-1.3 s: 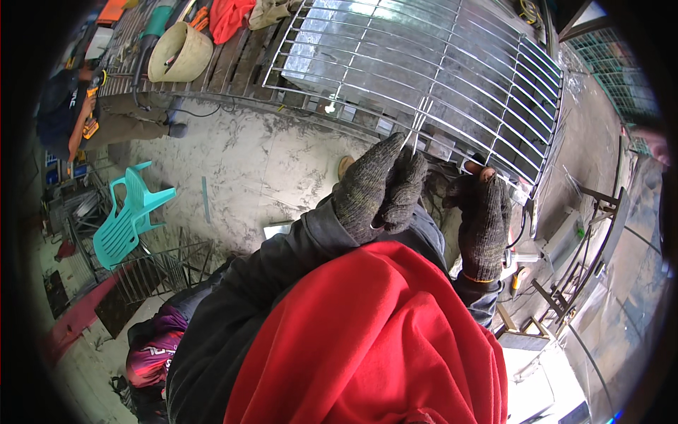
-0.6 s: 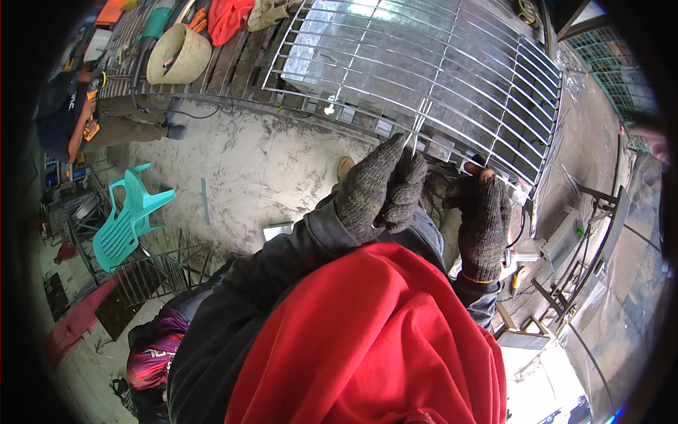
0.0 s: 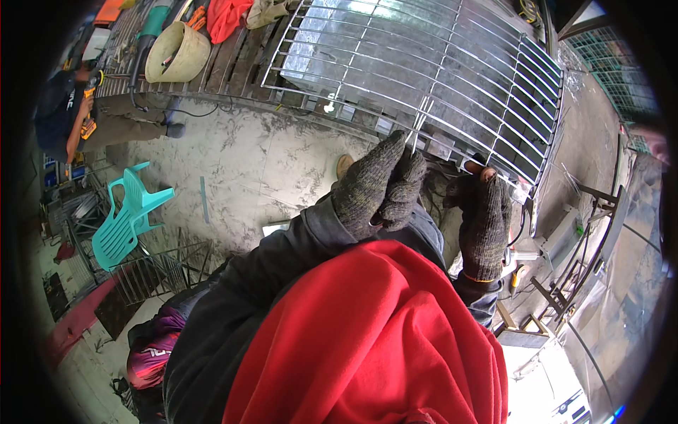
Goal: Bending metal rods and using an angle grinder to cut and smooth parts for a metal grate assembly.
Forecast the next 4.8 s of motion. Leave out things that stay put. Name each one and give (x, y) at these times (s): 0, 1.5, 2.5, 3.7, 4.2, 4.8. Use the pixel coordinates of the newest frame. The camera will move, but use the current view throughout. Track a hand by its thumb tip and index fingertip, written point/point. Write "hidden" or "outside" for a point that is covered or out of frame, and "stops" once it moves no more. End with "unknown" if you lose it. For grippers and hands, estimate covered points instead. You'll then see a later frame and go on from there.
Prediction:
left hand: (387, 143)/(419, 159) (398, 136)/(416, 180) (428, 156)/(429, 170) (425, 153)/(427, 168) (421, 143)/(420, 180) (416, 141)/(416, 181)

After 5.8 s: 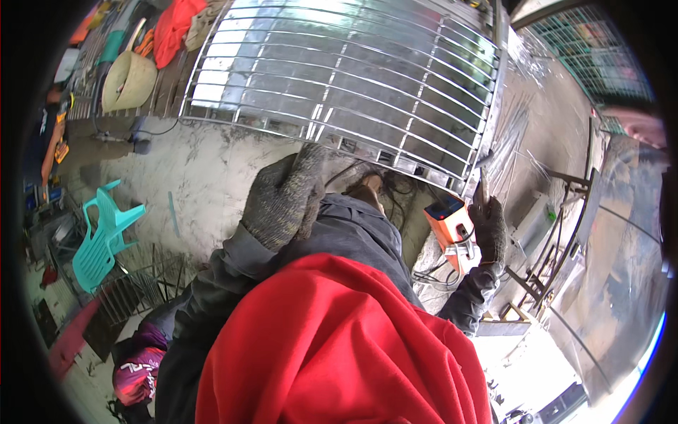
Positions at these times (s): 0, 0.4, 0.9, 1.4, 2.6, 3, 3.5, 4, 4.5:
pair of short thin metal rods: (317, 126) (306, 123) (313, 125) (314, 129) (333, 143) (334, 138) (334, 135) (331, 134) (331, 140)
black welding electrode holder with cable: hidden hidden hidden (494, 141) (513, 240) stops
left hand: (313, 148)/(318, 196) (302, 146)/(303, 193) (312, 153)/(309, 192) (308, 152)/(318, 196) (306, 151)/(336, 180) (321, 166)/(342, 182) (326, 164)/(332, 189) (320, 167)/(329, 193) (350, 184)/(341, 187)
right hand: (475, 207)/(489, 199) (506, 218)/(512, 213) (484, 141)/(470, 140) (508, 143)/(496, 139) (496, 258)/(483, 246) stops

